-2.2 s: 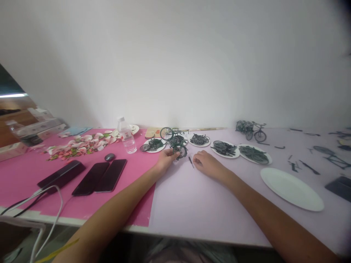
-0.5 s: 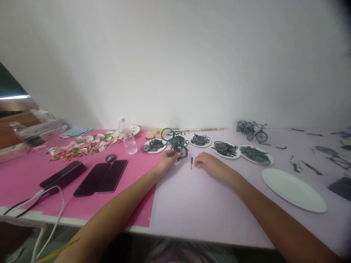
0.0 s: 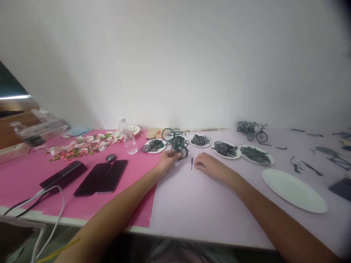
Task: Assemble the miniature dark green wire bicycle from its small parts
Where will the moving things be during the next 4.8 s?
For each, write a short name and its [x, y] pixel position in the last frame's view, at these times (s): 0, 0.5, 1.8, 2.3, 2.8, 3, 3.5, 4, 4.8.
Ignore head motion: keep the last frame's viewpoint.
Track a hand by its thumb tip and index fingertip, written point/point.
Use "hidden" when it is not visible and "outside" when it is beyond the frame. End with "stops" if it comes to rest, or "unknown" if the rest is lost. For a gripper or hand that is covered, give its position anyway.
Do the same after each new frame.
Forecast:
left hand: [182, 154]/[181, 155] [182, 154]/[181, 156] [189, 157]/[187, 160] [190, 157]/[186, 161] [189, 157]/[186, 160] stops
right hand: [195, 165]/[195, 169] [197, 164]/[198, 168] [190, 157]/[190, 160] stops

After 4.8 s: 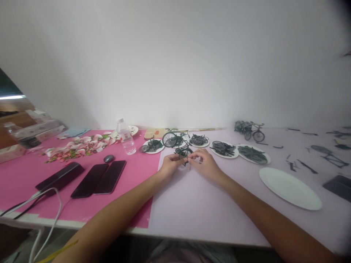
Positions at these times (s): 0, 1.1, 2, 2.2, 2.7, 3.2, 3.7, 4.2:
small dark screwdriver: hidden hidden [188, 164] [191, 163] [194, 156] [193, 156] [195, 157] [196, 159]

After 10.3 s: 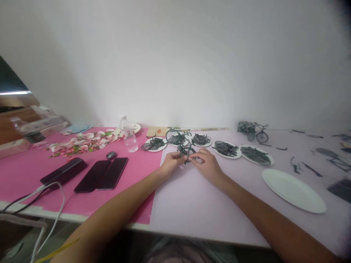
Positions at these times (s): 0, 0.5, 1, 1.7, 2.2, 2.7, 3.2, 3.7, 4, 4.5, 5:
small dark screwdriver: [195, 158] [195, 158] [195, 158] [195, 158] [195, 158] [202, 148] [196, 156] stops
right hand: [191, 158]/[190, 159] [191, 158]/[190, 159] [191, 158]/[189, 159] [190, 158]/[190, 160] [190, 158]/[189, 159] [203, 150]/[202, 148] [192, 157]/[192, 158] [191, 157]/[189, 156] [191, 157]/[190, 158] stops

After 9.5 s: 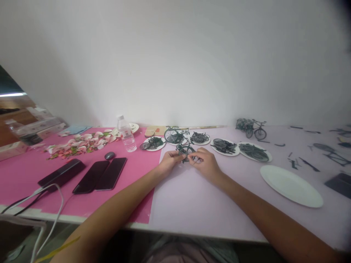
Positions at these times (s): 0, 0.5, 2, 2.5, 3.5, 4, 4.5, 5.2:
small dark screwdriver: [194, 157] [194, 157] [195, 150] [194, 155] stops
right hand: [190, 156]/[189, 158] [190, 156]/[189, 158] [196, 149]/[197, 151] [190, 154]/[189, 155] [192, 157]/[191, 155] [191, 156]/[192, 157] [191, 157]/[192, 156] [192, 153]/[196, 160]

